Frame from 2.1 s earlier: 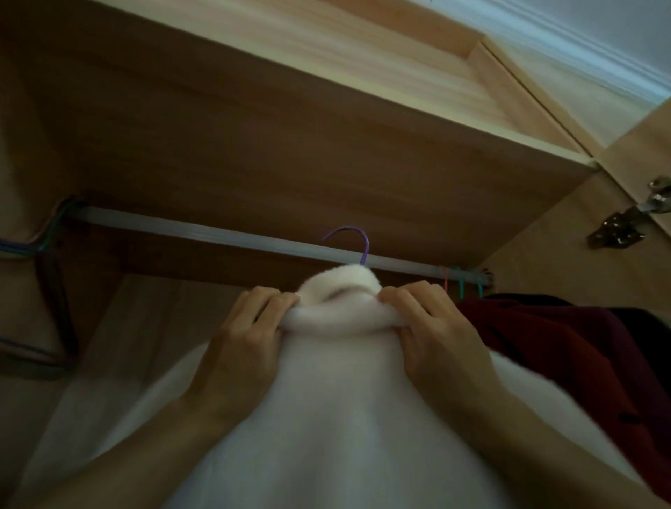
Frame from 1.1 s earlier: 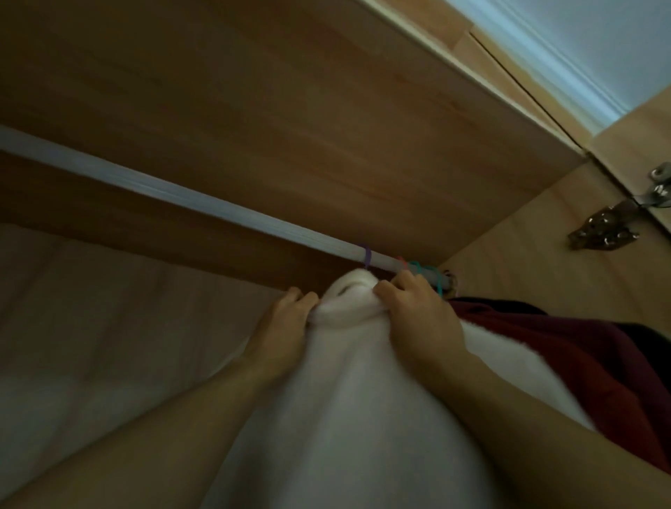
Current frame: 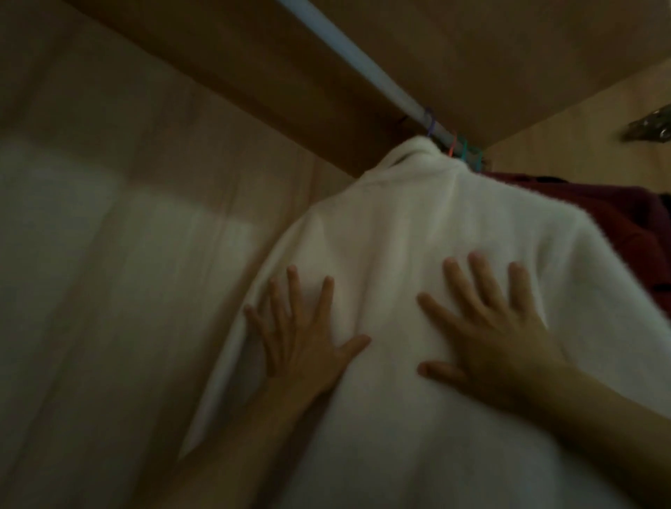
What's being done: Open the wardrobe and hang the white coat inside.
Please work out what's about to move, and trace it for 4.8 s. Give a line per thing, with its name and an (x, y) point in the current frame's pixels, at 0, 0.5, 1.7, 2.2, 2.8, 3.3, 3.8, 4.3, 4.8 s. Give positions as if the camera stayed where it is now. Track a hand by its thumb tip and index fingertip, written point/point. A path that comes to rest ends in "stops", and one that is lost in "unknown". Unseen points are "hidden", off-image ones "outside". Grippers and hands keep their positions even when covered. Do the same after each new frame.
white fluffy coat on purple hanger: (404, 367) (423, 355) (436, 387) (410, 382) (410, 382) (410, 382) (410, 382) (410, 382) hidden
left hand: (367, 334)/(325, 275) (395, 344)/(355, 298) (412, 464)/(394, 426) outside outside unknown
right hand: (420, 361)/(421, 282) (429, 381)/(440, 320) outside outside outside unknown

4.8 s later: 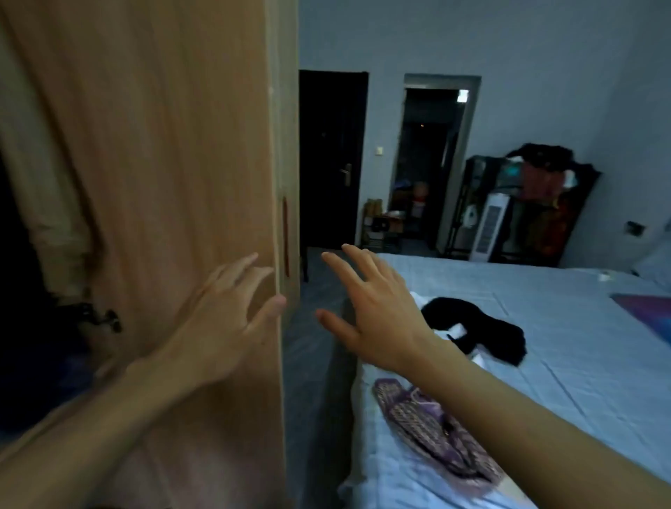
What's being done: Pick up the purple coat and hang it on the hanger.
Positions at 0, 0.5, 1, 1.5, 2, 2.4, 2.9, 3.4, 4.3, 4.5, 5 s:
purple tweed coat on pink hanger: (440, 436) (440, 436) (440, 436) (440, 436) (440, 436) (440, 436) (440, 436) (442, 426) (445, 409) (450, 399) (482, 363)
left hand: (285, 295)/(274, 269) (527, 332)/(494, 305) (540, 300)/(527, 284) (497, 305)/(485, 292) (504, 319)/(489, 309) (480, 347)/(466, 341) (463, 386)/(455, 386) (461, 410)/(444, 410) (459, 393)/(455, 379) (456, 382)/(454, 367) (491, 334)/(490, 324)
right hand: (318, 309)/(328, 250) (578, 358)/(594, 310) (610, 331)/(622, 298) (548, 331)/(547, 306) (520, 322)/(510, 310) (493, 337)/(479, 327) (467, 371)/(449, 363) (462, 380)/(446, 379) (468, 365)/(459, 369) (470, 351)/(461, 356) (512, 317)/(499, 316)

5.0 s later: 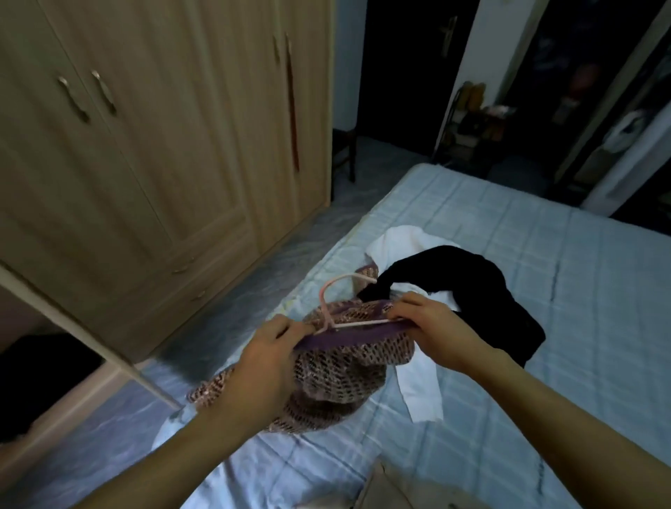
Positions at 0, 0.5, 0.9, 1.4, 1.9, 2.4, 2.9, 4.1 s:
purple tweed coat on pink hanger: (335, 373) (367, 392) (374, 409) (348, 388) (341, 380) (349, 368) (353, 374) (327, 385)
left hand: (297, 351)/(314, 333) (304, 264)/(342, 239) (253, 197)/(296, 158) (238, 168)/(293, 120) (262, 188)/(341, 143) (254, 198)/(304, 157) (266, 208)/(320, 169) (200, 199)/(211, 182)
right hand: (414, 329)/(386, 319) (515, 302)/(489, 286) (557, 291)/(663, 296) (647, 316)/(629, 306) (669, 146)/(638, 123) (520, 201)/(514, 243) (546, 268)/(511, 272) (512, 211)/(500, 198)

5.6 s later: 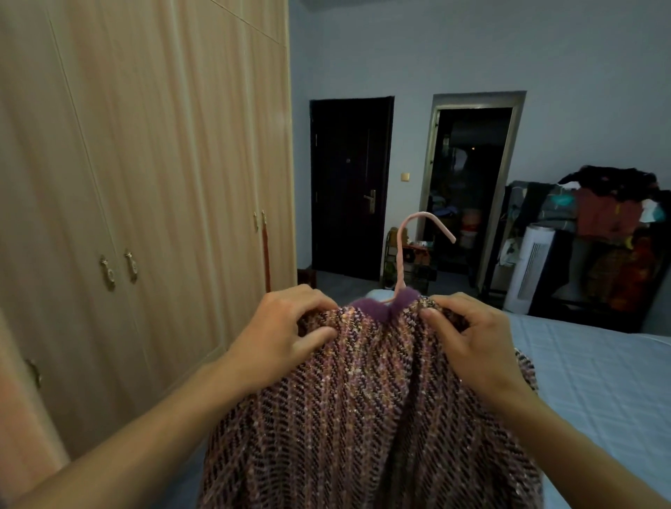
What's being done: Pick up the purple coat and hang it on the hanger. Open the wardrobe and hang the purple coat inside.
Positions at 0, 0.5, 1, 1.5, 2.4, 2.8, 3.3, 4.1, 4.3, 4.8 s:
purple tweed coat on pink hanger: (367, 425) (341, 420) (307, 432) (280, 468) hidden hidden outside outside hidden hidden
left hand: (338, 328)/(342, 312) (288, 317)/(293, 306) (245, 331)/(249, 321) (212, 388)/(210, 380) unknown
right hand: (424, 309)/(419, 305) (392, 310)/(385, 296) (359, 322)/(357, 301) (310, 326)/(305, 316) unknown

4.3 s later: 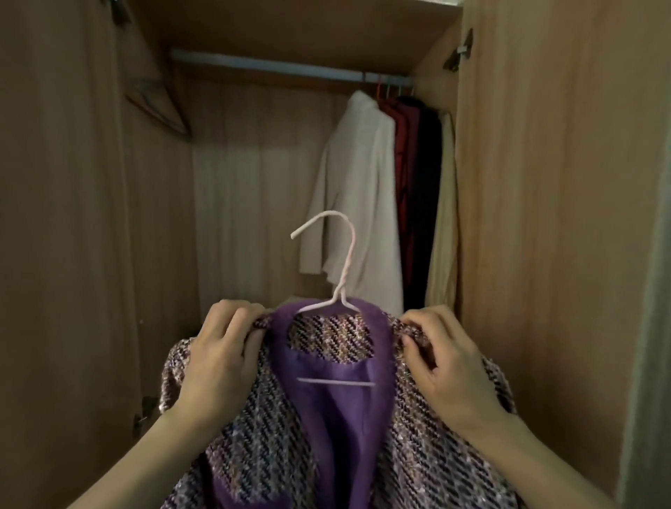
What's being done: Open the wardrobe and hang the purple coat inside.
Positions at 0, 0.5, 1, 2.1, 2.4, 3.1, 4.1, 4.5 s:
purple tweed coat on pink hanger: (335, 441) (277, 332) (294, 250) (295, 184) (314, 166) (340, 156) (350, 198) (372, 195)
left hand: (259, 326)/(263, 313) (238, 258)/(241, 250) (251, 190)/(249, 184) (268, 130)/(270, 126) (290, 114)/(292, 108) (322, 121)/(324, 116) (338, 176)/(319, 154) (367, 179)/(351, 163)
right hand: (405, 338)/(401, 320) (344, 267)/(339, 258) (332, 201)/(330, 196) (324, 132)/(322, 128) (342, 117)/(340, 117) (357, 111)/(358, 113) (354, 169)/(366, 143) (370, 182)/(379, 156)

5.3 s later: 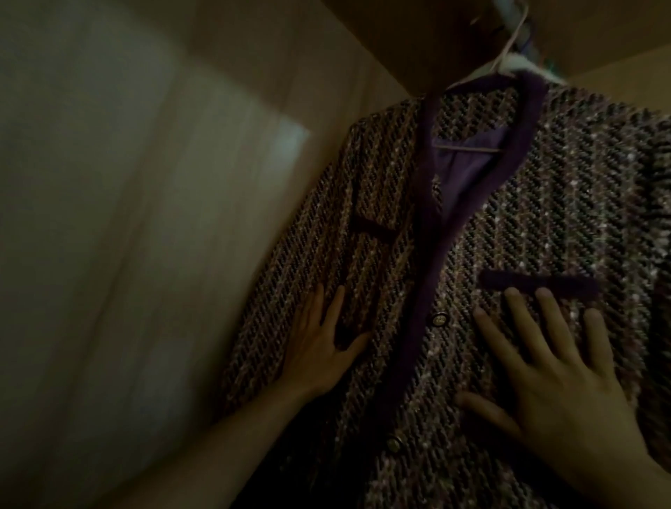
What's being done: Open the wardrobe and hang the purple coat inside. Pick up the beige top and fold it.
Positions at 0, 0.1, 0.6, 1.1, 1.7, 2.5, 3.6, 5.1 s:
left hand: (368, 337)/(339, 284) (376, 350)/(338, 291) (355, 371)/(334, 308) (308, 386)/(296, 325) (319, 496)/(287, 371) unknown
right hand: (461, 395)/(487, 322) (464, 392)/(490, 327) (469, 385)/(466, 335) (441, 498)/(446, 372) outside/(506, 435) unknown

